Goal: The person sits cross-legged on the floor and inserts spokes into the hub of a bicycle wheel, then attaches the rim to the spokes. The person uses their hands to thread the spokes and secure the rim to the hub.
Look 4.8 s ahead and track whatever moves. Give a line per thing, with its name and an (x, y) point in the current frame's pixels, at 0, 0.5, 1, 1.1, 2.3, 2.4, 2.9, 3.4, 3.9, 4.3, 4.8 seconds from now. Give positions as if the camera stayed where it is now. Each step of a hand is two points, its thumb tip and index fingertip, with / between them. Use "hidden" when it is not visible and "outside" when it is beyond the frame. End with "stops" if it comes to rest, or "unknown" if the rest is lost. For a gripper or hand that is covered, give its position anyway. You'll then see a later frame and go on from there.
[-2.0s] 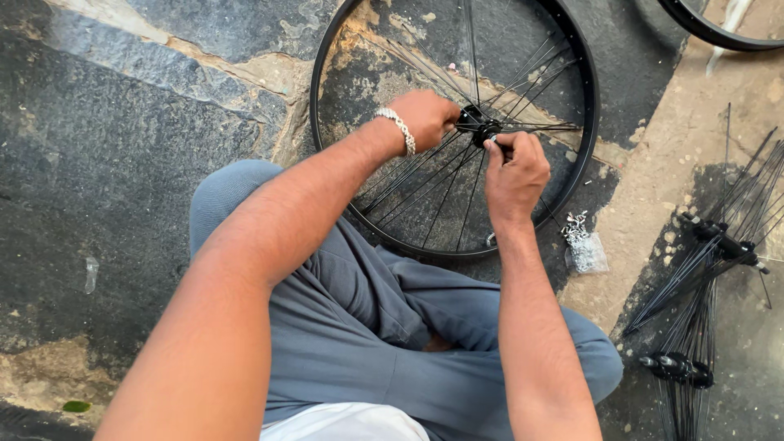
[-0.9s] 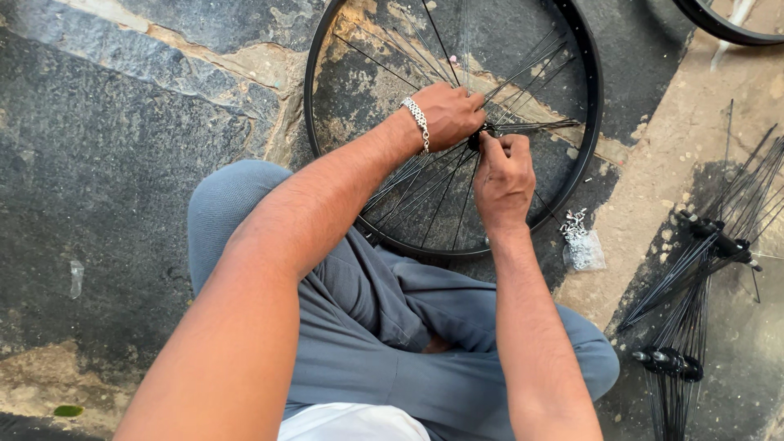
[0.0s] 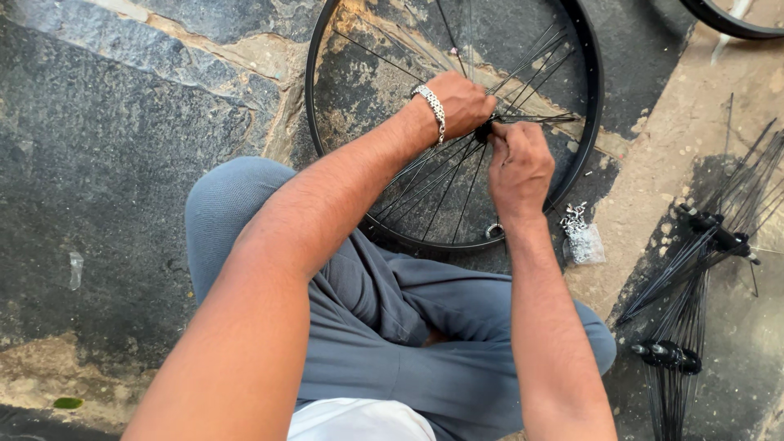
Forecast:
black wheel hub with spokes: (481, 125) (479, 125) (485, 118) (484, 120) (476, 126) (474, 126) (457, 116) stops
left hand: (490, 110)/(478, 103) (471, 112)/(459, 110) (469, 112)/(474, 107) (469, 116)/(478, 109) (472, 125)/(462, 118) (468, 123)/(461, 114) (449, 124)/(445, 103) (439, 176)/(466, 138) (411, 208)/(440, 163) (419, 184)/(432, 145) (406, 156)/(404, 143)
right hand: (498, 136)/(499, 131) (494, 137)/(495, 132) (505, 130)/(507, 125) (504, 130)/(505, 125) (488, 135)/(491, 136) (483, 133)/(488, 134) (509, 223)/(517, 223) (475, 216)/(499, 199) (503, 192)/(514, 186) (513, 189)/(559, 185) (491, 180)/(530, 149)

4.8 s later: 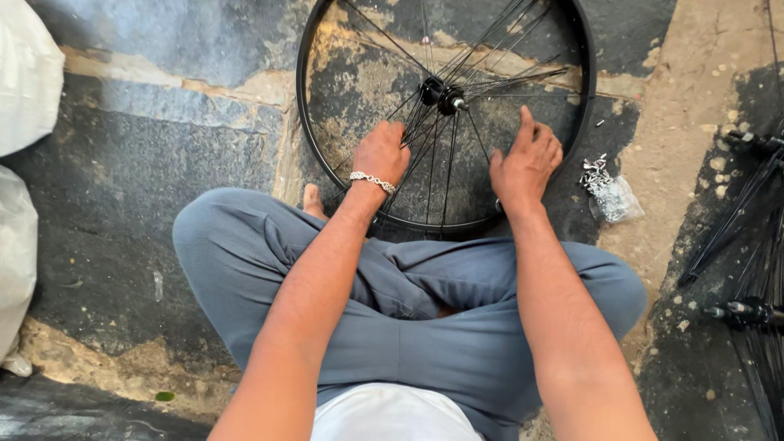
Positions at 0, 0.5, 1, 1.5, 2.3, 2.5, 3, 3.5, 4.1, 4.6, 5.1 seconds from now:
left hand: (404, 146)/(400, 134) (417, 141)/(414, 133) (424, 151)/(410, 128) (416, 153)/(406, 139) (418, 143)/(399, 133) (415, 143)/(393, 127) (404, 125)/(386, 121) (395, 109)/(384, 110) (385, 112)/(382, 106) (384, 118)/(381, 106) (402, 130)/(389, 111)
right hand: (494, 151)/(526, 111) (491, 144)/(485, 139) (501, 129)/(495, 125) (491, 124)/(487, 123) (471, 152)/(483, 128) (490, 142)/(496, 139) (489, 134)/(490, 137) (492, 139)/(492, 141) (479, 152)/(477, 150) (476, 159)/(474, 155) (475, 162)/(472, 159)

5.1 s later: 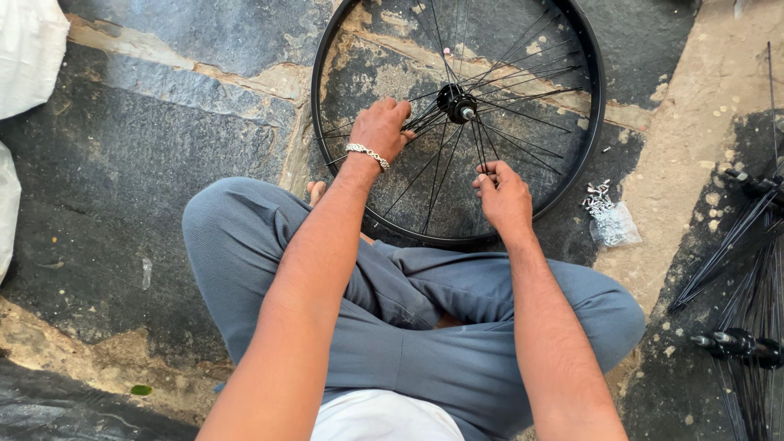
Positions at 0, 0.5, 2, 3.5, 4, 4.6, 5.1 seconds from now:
left hand: (413, 137)/(402, 117) (399, 128)/(400, 118) (399, 131)/(403, 116) (393, 149)/(413, 114) (402, 149)/(420, 120) (410, 157)/(434, 126) (402, 154)/(422, 122)
right hand: (483, 176)/(480, 173) (483, 178)/(479, 174) (482, 178)/(479, 174) (485, 186)/(483, 180) (487, 186)/(485, 181) (490, 190)/(502, 178) (513, 188)/(540, 169)

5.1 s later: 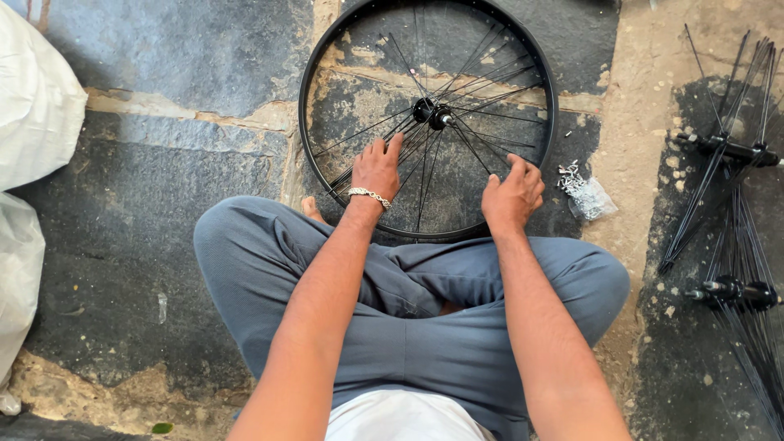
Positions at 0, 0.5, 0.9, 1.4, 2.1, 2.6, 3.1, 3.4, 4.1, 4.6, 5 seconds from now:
black bicycle rim: (428, 116) (428, 116) (428, 116) (430, 115) (430, 116) (435, 83) outside outside outside outside (436, 2)
black wheel hub with spokes: (431, 114) (431, 107) (431, 107) (431, 107) (431, 107) (431, 107) (461, 94) (490, 82) (460, 85) (417, 43) (421, 43)
left hand: (387, 164)/(399, 133) (430, 206)/(438, 197) (418, 203)/(436, 196) (410, 192)/(430, 181) (436, 239)/(429, 221) (461, 203)/(453, 197) outside/(590, 5) outside outside outside (412, 68)/(419, 56)
right hand: (492, 180)/(512, 159) (501, 189)/(533, 197) (501, 184)/(541, 189) (497, 186)/(530, 201) (474, 185)/(503, 200) (514, 151)/(549, 135) outside outside outside outside outside

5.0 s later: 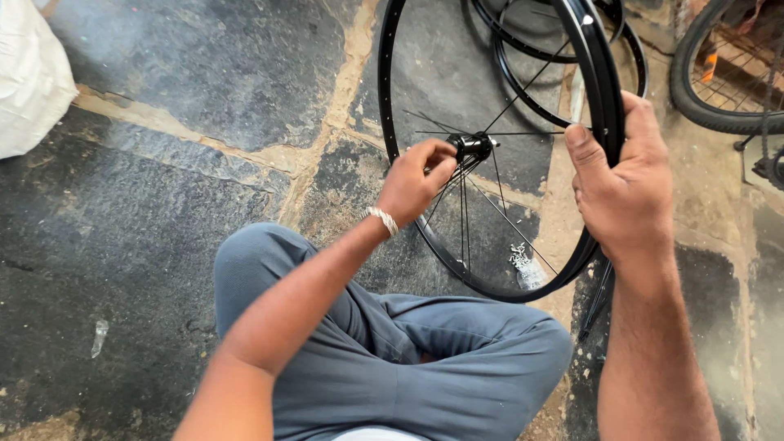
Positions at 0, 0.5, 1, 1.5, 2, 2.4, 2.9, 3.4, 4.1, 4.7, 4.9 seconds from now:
black bicycle rim: (500, 129) (500, 124) (509, 127) (513, 127) (520, 135) (518, 136) (511, 132) (509, 128) (507, 137) (447, 131) (427, 128)
black wheel hub with spokes: (470, 147) (461, 148) (458, 143) (464, 149) (481, 162) (470, 170) (461, 160) (460, 158) (453, 146) (415, 146) (398, 141)
left hand: (453, 160)/(453, 152) (471, 193)/(470, 204) (445, 182)/(446, 190) (441, 204)/(433, 176) (459, 210)/(453, 212) (466, 229)/(455, 231) (471, 230)/(454, 245) (472, 226)/(453, 245) (463, 221)/(450, 237) (460, 210)/(459, 219) (456, 203)/(457, 211)
right hand: (571, 125)/(590, 103) (566, 176)/(593, 160) (572, 173)/(602, 160) (562, 177)/(599, 157) (569, 186)/(603, 168) (570, 185)/(601, 170) (570, 175)/(601, 156) (563, 169)/(600, 164) (505, 266)/(502, 240) (482, 262)/(473, 254) (491, 248)/(481, 238)

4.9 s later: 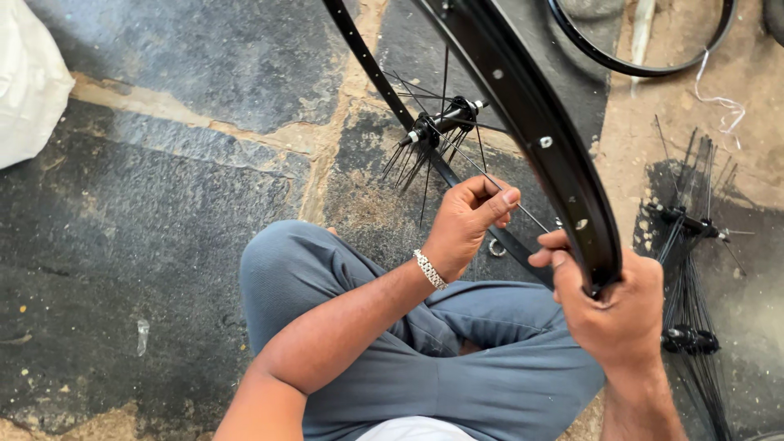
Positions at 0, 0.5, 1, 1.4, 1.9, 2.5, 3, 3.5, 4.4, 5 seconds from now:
black bicycle rim: (478, 104) (518, 102) (542, 103) (563, 103) (569, 109) (578, 109) (578, 107) (583, 107) (574, 108) (518, 69)
black wheel hub with spokes: (442, 124) (456, 119) (470, 118) (481, 117) (512, 111) (515, 110) (511, 108) (513, 108) (513, 100) (506, 106)
left hand: (512, 193)/(512, 200) (525, 188)/(523, 202) (456, 147)/(435, 143) (452, 148)/(443, 146) (459, 149)/(486, 136) (473, 133)/(485, 128) (475, 131)/(483, 131) (479, 126)/(482, 130) (456, 126)/(463, 130) (434, 130)/(446, 130)
right hand: (561, 253)/(548, 240) (581, 242)/(574, 227) (597, 241)/(591, 229) (605, 235)/(602, 223) (600, 232)/(599, 220) (603, 231)/(605, 221) (604, 231)/(605, 219) (605, 229)/(605, 218) (585, 215)/(586, 207) (506, 253)/(536, 237)

